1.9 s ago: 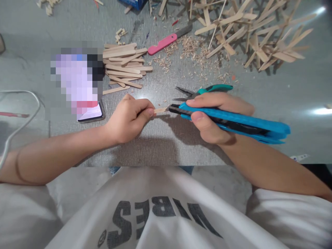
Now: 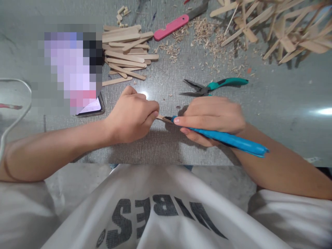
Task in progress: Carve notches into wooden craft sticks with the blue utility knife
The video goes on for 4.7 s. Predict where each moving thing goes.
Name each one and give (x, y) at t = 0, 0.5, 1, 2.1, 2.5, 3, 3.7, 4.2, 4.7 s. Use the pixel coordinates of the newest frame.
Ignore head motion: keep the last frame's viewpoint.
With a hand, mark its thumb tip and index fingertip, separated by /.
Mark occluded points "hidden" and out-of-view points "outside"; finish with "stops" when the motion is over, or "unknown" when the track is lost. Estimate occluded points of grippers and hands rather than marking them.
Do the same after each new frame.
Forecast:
blue utility knife: (219, 136) (218, 136) (224, 112) (229, 124) (229, 106) (235, 106) (232, 110) (242, 112) (231, 127)
wooden craft stick: (158, 117) (158, 118) (158, 118) (160, 114) (161, 114) (161, 113) (161, 113) (162, 111) (159, 120)
left hand: (156, 111)/(150, 120) (155, 112)/(149, 121) (154, 112)/(150, 120) (156, 109)/(150, 117) (156, 108)/(153, 115) (156, 107)/(155, 114) (157, 108)/(154, 115) (157, 107)/(155, 115) (157, 114)/(151, 122)
right hand: (180, 128)/(173, 129) (177, 128)/(169, 128) (178, 116)/(171, 115) (184, 122)/(176, 120) (185, 109)/(178, 102) (185, 116)/(180, 114) (185, 112)/(178, 108) (191, 110)/(185, 106) (183, 124)/(178, 120)

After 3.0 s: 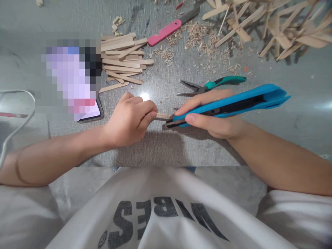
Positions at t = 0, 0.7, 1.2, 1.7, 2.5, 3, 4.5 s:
blue utility knife: (227, 107) (225, 111) (233, 113) (224, 128) (258, 116) hidden (204, 143)
wooden craft stick: (158, 116) (158, 116) (158, 114) (157, 123) (162, 141) (160, 128) (156, 118)
left hand: (153, 110)/(152, 117) (154, 111)/(152, 118) (154, 110)/(153, 118) (154, 117)/(149, 124) (159, 131)/(155, 137) (157, 120)/(153, 125) (155, 113)/(153, 118)
right hand: (181, 118)/(175, 117) (180, 114)/(173, 111) (186, 113)/(179, 109) (178, 126)/(173, 123) (203, 103)/(197, 94) unknown

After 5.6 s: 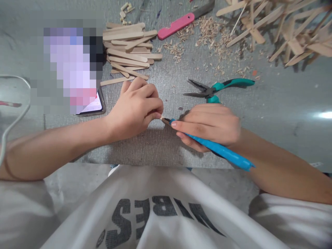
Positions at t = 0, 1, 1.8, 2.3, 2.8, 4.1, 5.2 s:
blue utility knife: (210, 145) (226, 146) (248, 143) (255, 143) (255, 146) (263, 140) hidden
wooden craft stick: (161, 118) (161, 108) (168, 115) (171, 116) (170, 113) (170, 118) (171, 116)
left hand: (160, 112)/(157, 116) (162, 98)/(164, 85) (183, 105)/(157, 122) (180, 105)/(160, 119) (184, 101)/(157, 117) (180, 106)/(157, 122) (181, 103)/(159, 116)
right hand: (177, 132)/(170, 131) (185, 132)/(182, 131) (196, 128)/(191, 123) (200, 130)/(198, 121) (205, 130)/(200, 125) (199, 129)/(193, 130) unknown

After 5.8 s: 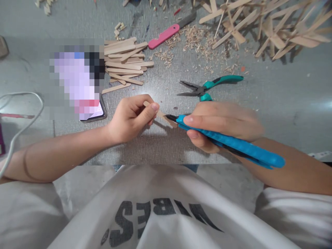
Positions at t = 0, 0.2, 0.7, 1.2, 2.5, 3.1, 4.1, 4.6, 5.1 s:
blue utility knife: (227, 141) (216, 146) (217, 143) hidden (209, 145) (205, 144) (202, 147) (205, 148) (201, 148)
wooden craft stick: (160, 114) (159, 114) (160, 113) (158, 104) (160, 109) (158, 109) (157, 108) (158, 109) (155, 112)
left hand: (166, 104)/(151, 122) (163, 104)/(150, 121) (156, 107)/(148, 120) (160, 93)/(149, 113) (157, 103)/(152, 118) (157, 101)/(149, 119) (157, 98)/(145, 117) (170, 97)/(144, 119) (160, 104)/(142, 120)
right hand: (186, 130)/(181, 130) (181, 132)/(177, 132) (179, 127)/(176, 129) unknown

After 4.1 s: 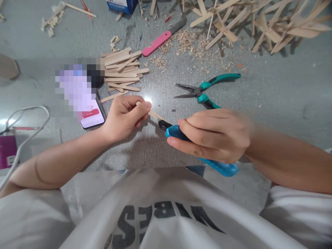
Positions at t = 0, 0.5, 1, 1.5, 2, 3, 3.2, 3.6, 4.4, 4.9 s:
blue utility knife: (200, 149) (202, 150) (198, 150) (206, 155) (201, 154) (201, 150) (215, 150) (206, 151) stops
wooden craft stick: (153, 113) (153, 115) (152, 117) (153, 121) (153, 121) (154, 123) (157, 124) (155, 118) stops
left hand: (152, 103)/(143, 122) (162, 103)/(142, 124) (156, 110)/(140, 125) (155, 111)/(142, 128) (155, 112)/(141, 128) (157, 114)/(144, 130) (160, 113)/(144, 129) (156, 110)/(144, 126) (160, 106)/(147, 126) (158, 107)/(148, 126)
right hand: (183, 141)/(169, 142) (187, 143)/(172, 142) (185, 141)/(170, 143) (185, 146)/(175, 146) (181, 148)/(170, 148) (187, 142)/(174, 144) (188, 135)/(182, 139) (183, 144)/(173, 143) (182, 141)/(174, 141) (187, 139)/(176, 140)

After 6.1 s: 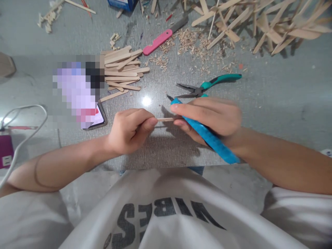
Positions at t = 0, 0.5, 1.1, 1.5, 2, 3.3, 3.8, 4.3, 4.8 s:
blue utility knife: (204, 132) (218, 133) (215, 123) (212, 124) (213, 120) (210, 124) (218, 124) (214, 129) (210, 111)
wooden craft stick: (159, 120) (158, 125) (158, 126) (156, 128) (158, 129) (156, 129) (157, 128) (159, 126) (157, 120)
left hand: (156, 120)/(150, 131) (153, 118)/(149, 120) (154, 118)/(149, 120) (153, 118)/(148, 121) (151, 119)/(149, 121) (150, 119)/(148, 121) (152, 120)/(149, 121) (158, 120)/(154, 120) (149, 114)/(148, 119)
right hand: (174, 120)/(168, 110) (177, 128)/(170, 127) (173, 126)/(167, 126) (171, 129)/(162, 126) (171, 128)/(166, 130) (168, 130)/(164, 133) (174, 123)/(167, 124) (177, 121)/(168, 117) (183, 117)/(173, 92)

